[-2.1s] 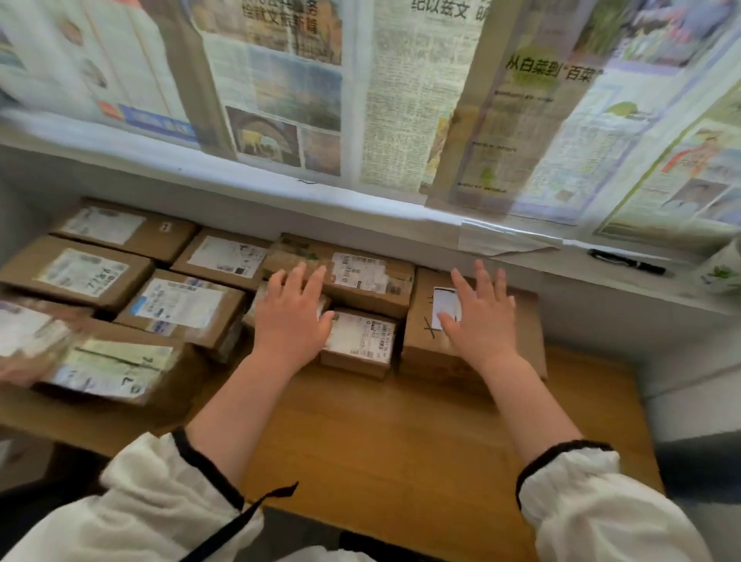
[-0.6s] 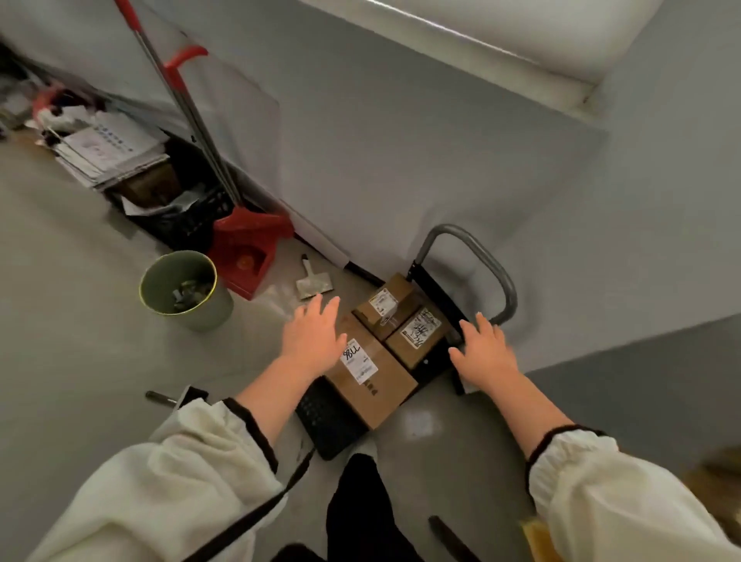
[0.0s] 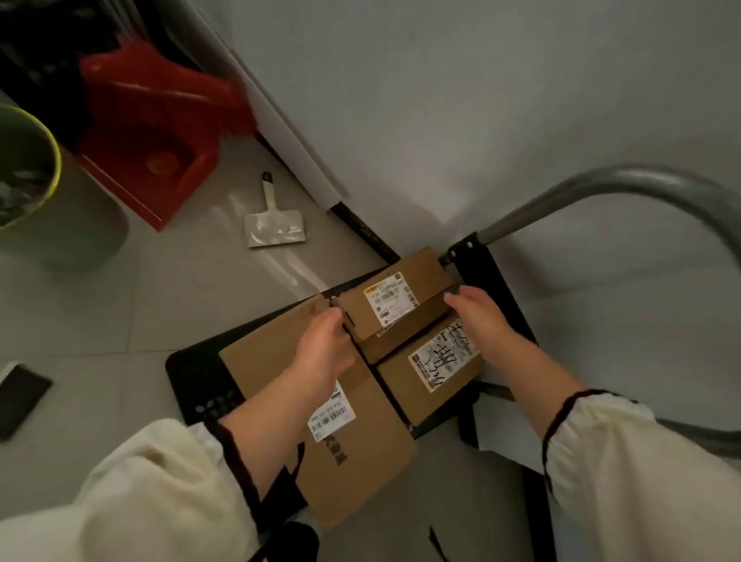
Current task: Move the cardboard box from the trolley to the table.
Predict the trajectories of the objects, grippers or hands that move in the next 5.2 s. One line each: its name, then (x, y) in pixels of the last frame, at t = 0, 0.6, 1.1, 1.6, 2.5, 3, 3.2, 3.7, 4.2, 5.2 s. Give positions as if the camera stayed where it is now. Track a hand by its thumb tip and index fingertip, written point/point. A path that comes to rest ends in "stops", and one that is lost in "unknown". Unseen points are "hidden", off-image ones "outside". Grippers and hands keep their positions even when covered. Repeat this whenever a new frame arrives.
right hand: (447, 297)/(446, 295) (423, 284)/(439, 266) unknown

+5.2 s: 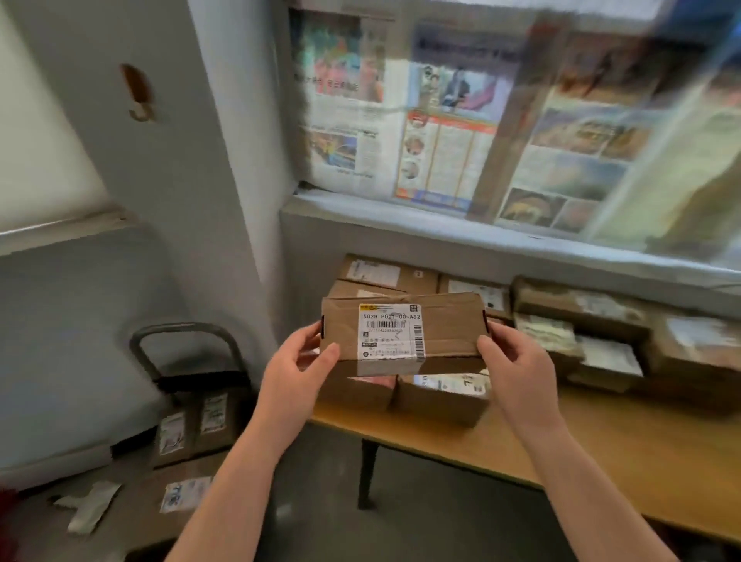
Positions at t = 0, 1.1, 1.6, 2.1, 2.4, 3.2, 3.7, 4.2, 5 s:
slim cardboard box with yellow-marked label: (403, 334) outside outside outside outside (568, 394) (555, 391) (548, 392) (578, 390)
left hand: (336, 340)/(322, 318) outside outside outside (739, 312)/(740, 311) (529, 383)/(511, 375) (519, 383)/(502, 380) (510, 384)/(496, 395) (516, 428)/(492, 409)
right hand: (480, 333)/(483, 314) outside outside outside outside (621, 401)/(615, 400) (607, 407)/(605, 400) (599, 403)/(599, 397) (573, 398)/(556, 357)

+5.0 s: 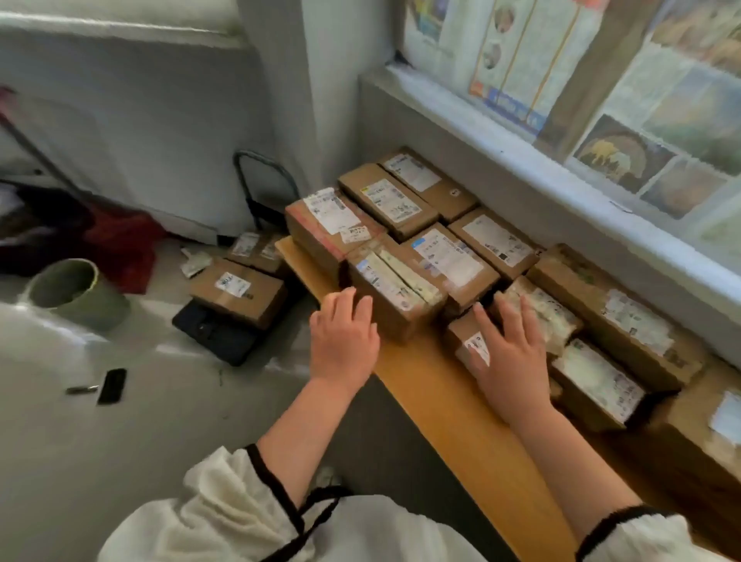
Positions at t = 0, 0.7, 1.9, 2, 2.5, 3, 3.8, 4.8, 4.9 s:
cardboard box with black scribbles on its label: (270, 254) (270, 254) (270, 254) (270, 254) (270, 254) (272, 245) (230, 209) outside outside
left hand: (372, 325)/(365, 299) (45, 295)/(17, 274) (194, 213)/(193, 203) (204, 216)/(199, 213) (254, 246)/(253, 244) (259, 245)/(258, 244) (218, 212)/(221, 215) outside outside
right hand: (465, 350)/(476, 302) (173, 283)/(168, 243) (229, 245)/(249, 241) (235, 245)/(254, 246) (276, 254)/(278, 261) (274, 250)/(282, 252) (239, 210)/(240, 206) (48, 100)/(30, 100) (43, 90)/(40, 95)

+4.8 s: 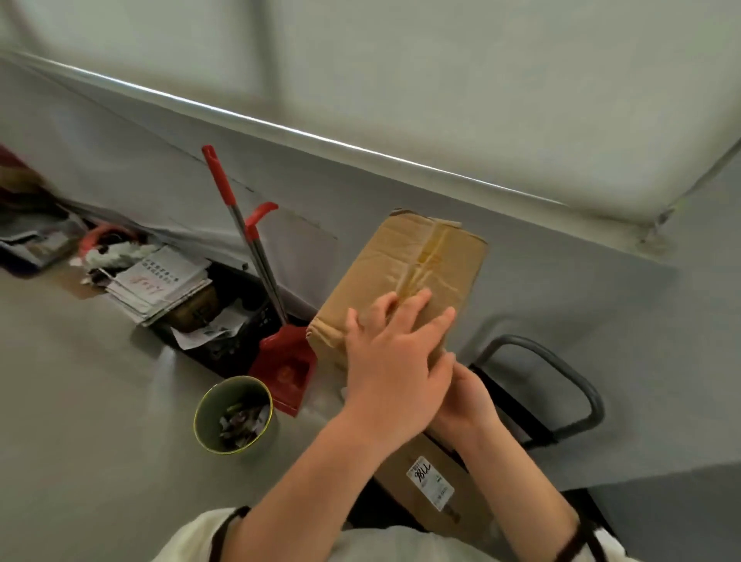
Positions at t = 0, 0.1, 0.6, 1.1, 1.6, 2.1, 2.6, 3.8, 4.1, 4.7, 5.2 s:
cardboard box with black scribbles on its label: (399, 290) (393, 285) (368, 282) (410, 204) (448, 145) (479, 306) (592, 355) hidden hidden hidden hidden
left hand: (452, 344)/(456, 298) (439, 329)/(443, 283) (320, 311)/(333, 290) (341, 297)/(319, 229) (360, 176)/(367, 112) (403, 174)/(407, 196) (655, 195)/(646, 247) unknown
right hand: (434, 354)/(406, 346) (437, 344)/(416, 334) (389, 327)/(395, 266) (440, 309)/(491, 251) (488, 247)/(552, 160) (551, 239)/(516, 235) outside/(734, 314) unknown

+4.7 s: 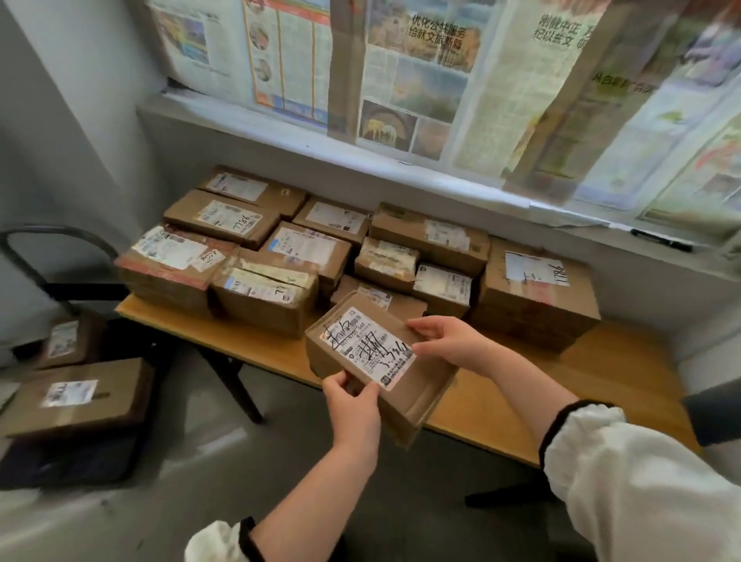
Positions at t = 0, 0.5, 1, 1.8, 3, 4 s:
slim cardboard box with yellow-marked label: (382, 301) (382, 301) (382, 301) (382, 301) (363, 347) (359, 354)
cardboard box with black scribbles on its label: (380, 364) (366, 340) (374, 343) (504, 368) (459, 373) (512, 352)
left hand: (379, 380)/(352, 367) (370, 352)/(347, 352) (381, 352)/(333, 351) (506, 378)/(477, 386) (335, 350)/(340, 350) (479, 312)/(480, 320)
right hand: (405, 348)/(401, 320) (387, 322)/(378, 300) (400, 319)/(386, 306) (522, 333)/(517, 332) (352, 347)/(355, 336) (576, 343)/(574, 352)

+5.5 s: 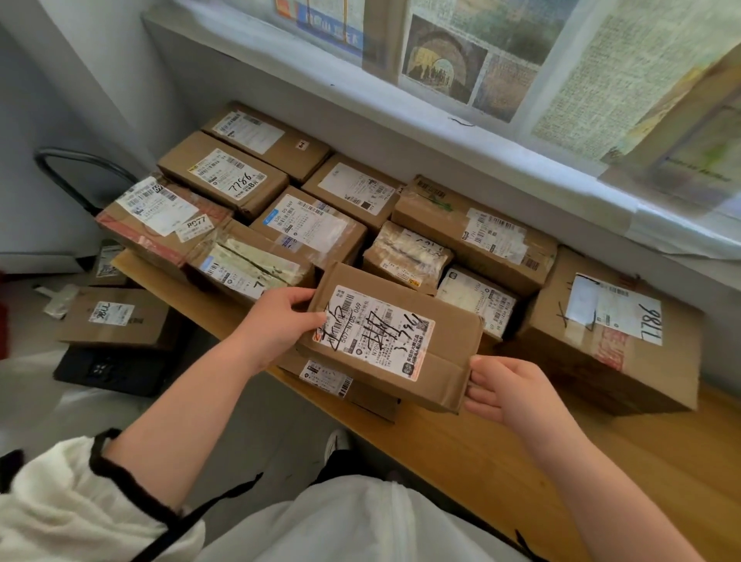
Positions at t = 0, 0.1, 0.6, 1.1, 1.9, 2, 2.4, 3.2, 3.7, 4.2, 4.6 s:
cardboard box with black scribbles on its label: (391, 336) (388, 346) (397, 313) (391, 336) (388, 319) (385, 319) (378, 318) (378, 318) (378, 318) (378, 318) hidden
left hand: (327, 315)/(328, 291) (323, 322)/(327, 301) (328, 291)/(339, 268) (313, 311)/(326, 295) (338, 282)/(333, 266) (337, 280)/(333, 265) (311, 261)/(311, 249) (291, 366)/(286, 368) (279, 374)/(271, 368) (89, 452)/(22, 406) outside
right hand: (467, 355)/(466, 351) (464, 367)/(461, 362) (473, 343)/(468, 338) (456, 368)/(450, 361) (453, 338)/(453, 342) (448, 339)/(446, 346) (442, 345)/(433, 345) (382, 411)/(382, 411) (385, 416)/(381, 418) (206, 411)/(157, 366) (19, 382)/outside

